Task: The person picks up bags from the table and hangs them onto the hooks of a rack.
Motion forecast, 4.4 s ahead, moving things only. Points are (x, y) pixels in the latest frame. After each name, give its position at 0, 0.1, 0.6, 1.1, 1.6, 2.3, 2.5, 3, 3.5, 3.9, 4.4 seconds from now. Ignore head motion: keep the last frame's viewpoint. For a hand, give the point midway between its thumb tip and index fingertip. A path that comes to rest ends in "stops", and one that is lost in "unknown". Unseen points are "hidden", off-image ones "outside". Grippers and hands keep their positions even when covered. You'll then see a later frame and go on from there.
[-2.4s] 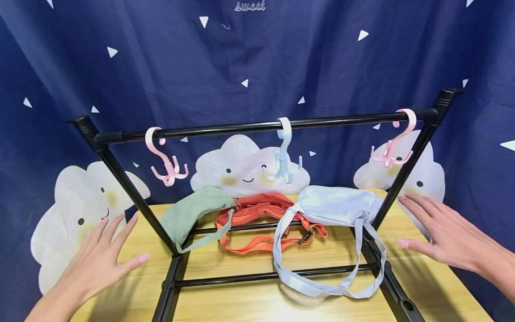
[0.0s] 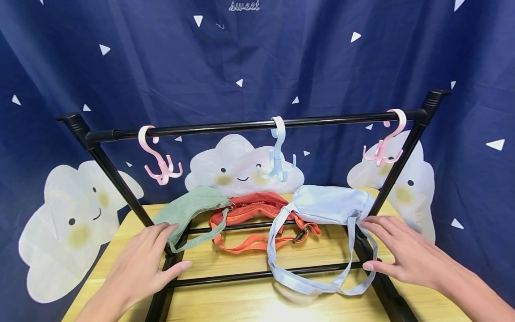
left hand: (181, 246) (184, 246) (204, 245) (221, 246) (231, 250) (246, 257) (252, 258) (263, 262) (274, 268) (282, 272) (290, 280)
right hand: (360, 246) (359, 247) (351, 251) (344, 255) (338, 261) (326, 272) (324, 275) (320, 278) (318, 281) (317, 283) (315, 289)

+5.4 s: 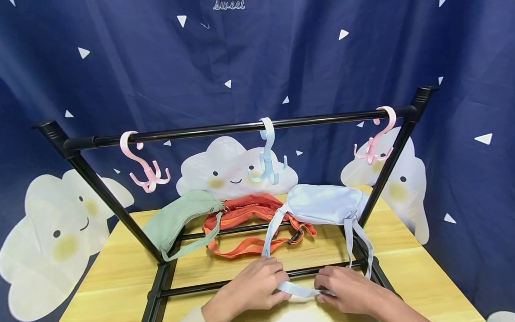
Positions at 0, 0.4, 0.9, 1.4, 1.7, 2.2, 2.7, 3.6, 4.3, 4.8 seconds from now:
left hand: (287, 291) (285, 294) (286, 292) (288, 279) (286, 270) (285, 261) (289, 252) (300, 238) (309, 219) (319, 209)
right hand: (317, 299) (317, 302) (323, 303) (327, 300) (326, 292) (326, 271) (333, 260) (355, 247) (369, 229) (381, 214)

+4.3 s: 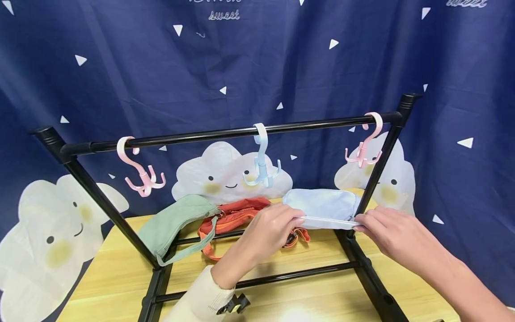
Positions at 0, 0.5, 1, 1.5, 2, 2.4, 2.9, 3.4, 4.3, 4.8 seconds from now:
left hand: (302, 221) (311, 210) (317, 198) (323, 184) (331, 172) (335, 165) (337, 159) (339, 157) (337, 164) (338, 170)
right hand: (358, 229) (370, 214) (381, 199) (387, 182) (396, 168) (398, 155) (396, 146) (396, 143) (393, 154) (395, 163)

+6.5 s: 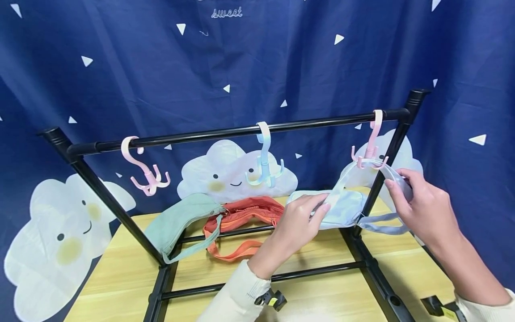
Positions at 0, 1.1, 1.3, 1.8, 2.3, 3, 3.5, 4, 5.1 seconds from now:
left hand: (329, 201) (313, 204) (310, 205) (305, 211) (294, 219) (279, 227) (266, 231) (254, 235) (220, 242)
right hand: (395, 180) (400, 187) (400, 186) (391, 197) (363, 213) (322, 233) (305, 239) (296, 239) (262, 240)

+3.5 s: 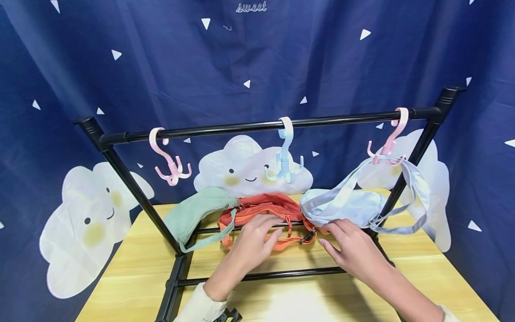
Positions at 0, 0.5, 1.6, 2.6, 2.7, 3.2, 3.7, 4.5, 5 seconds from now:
left hand: (282, 227) (269, 231) (236, 235) (223, 237) (222, 237) (217, 237) stops
right hand: (321, 238) (311, 238) (277, 236) (255, 236) (253, 236) (240, 235) (231, 229) stops

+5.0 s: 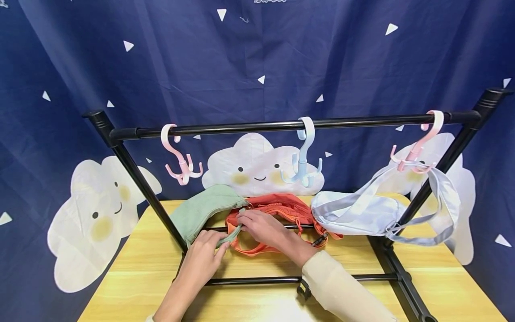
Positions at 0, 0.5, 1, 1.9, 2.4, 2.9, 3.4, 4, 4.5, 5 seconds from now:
green waist bag: (202, 207) (202, 207) (203, 207) (209, 208) (214, 207) (220, 208) (227, 209) (228, 212) (222, 219) (220, 218)
left hand: (227, 241) (224, 239) (224, 237) (227, 229) (229, 224) (229, 221) (227, 218) (218, 218) (209, 215) (203, 211)
right hand: (237, 226) (239, 224) (240, 221) (246, 212) (249, 209) (250, 204) (249, 199) (245, 197) (240, 195) (238, 193)

